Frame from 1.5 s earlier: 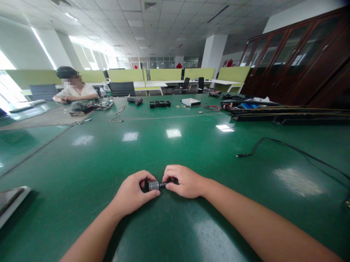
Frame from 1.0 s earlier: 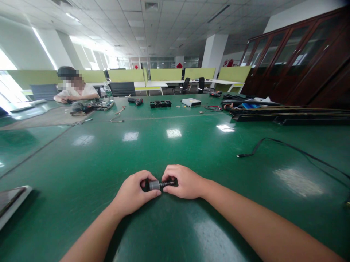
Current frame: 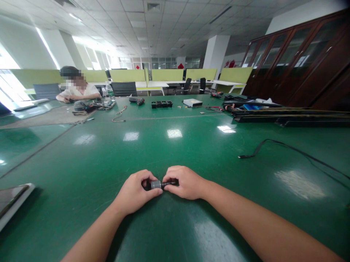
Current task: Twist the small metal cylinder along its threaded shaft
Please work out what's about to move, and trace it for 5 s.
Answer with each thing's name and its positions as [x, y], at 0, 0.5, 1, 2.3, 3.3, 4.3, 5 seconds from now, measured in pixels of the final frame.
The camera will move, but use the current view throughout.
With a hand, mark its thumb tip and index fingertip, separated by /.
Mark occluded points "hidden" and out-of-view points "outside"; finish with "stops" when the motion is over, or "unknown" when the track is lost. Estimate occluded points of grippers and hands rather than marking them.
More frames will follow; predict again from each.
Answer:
right hand: [166, 188]/[164, 186] [169, 188]/[166, 186] [167, 188]/[164, 186] [176, 188]/[175, 187] [174, 187]/[163, 174] [167, 188]/[172, 186] [167, 190]/[165, 183]

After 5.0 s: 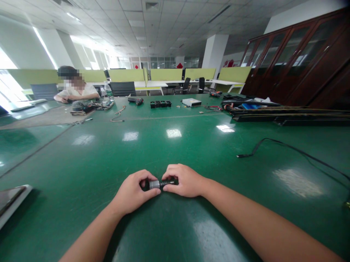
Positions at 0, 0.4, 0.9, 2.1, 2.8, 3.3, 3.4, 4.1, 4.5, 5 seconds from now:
left hand: [159, 191]/[156, 185] [160, 188]/[157, 184] [159, 188]/[157, 185] [159, 189]/[157, 184] [159, 188]/[156, 185] [159, 189]/[156, 185] [159, 189]/[156, 185] [158, 189]/[155, 186] [159, 189]/[155, 185] [159, 182]/[157, 184]
right hand: [165, 190]/[163, 183] [165, 188]/[161, 186] [165, 189]/[161, 187] [167, 188]/[163, 187] [170, 187]/[167, 186] [174, 186]/[170, 185] [175, 185]/[172, 184] [177, 184]/[174, 183] [167, 188]/[157, 176] [168, 186]/[160, 177]

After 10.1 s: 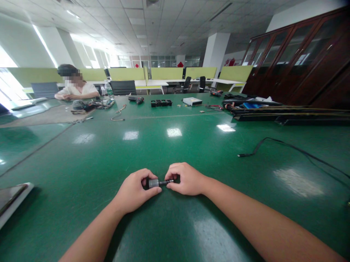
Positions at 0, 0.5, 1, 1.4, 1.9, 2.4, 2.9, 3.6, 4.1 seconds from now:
right hand: [169, 186]/[167, 184] [170, 186]/[168, 184] [172, 185]/[171, 183] [177, 184]/[175, 183] [177, 183]/[175, 182] [166, 185]/[161, 180] [166, 187]/[162, 184] [166, 188]/[163, 184] [167, 188]/[165, 185]

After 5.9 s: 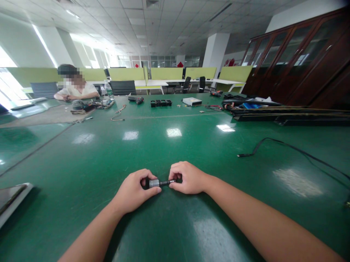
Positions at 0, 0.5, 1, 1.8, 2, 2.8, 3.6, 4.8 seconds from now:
right hand: [172, 186]/[172, 184] [174, 184]/[174, 183] [178, 181]/[177, 180] [174, 181]/[165, 177] [174, 182]/[170, 179] [165, 186]/[161, 182] stops

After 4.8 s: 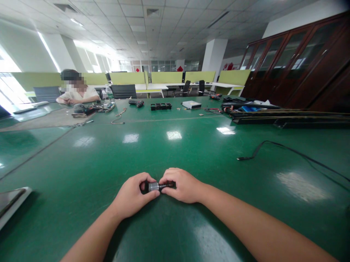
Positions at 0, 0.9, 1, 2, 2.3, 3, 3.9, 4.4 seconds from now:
right hand: [164, 191]/[160, 188] [164, 192]/[161, 189] [164, 192]/[162, 189] [165, 191]/[165, 188] [166, 191]/[167, 187] [169, 189]/[170, 186] [177, 184]/[177, 182] [166, 190]/[162, 183]

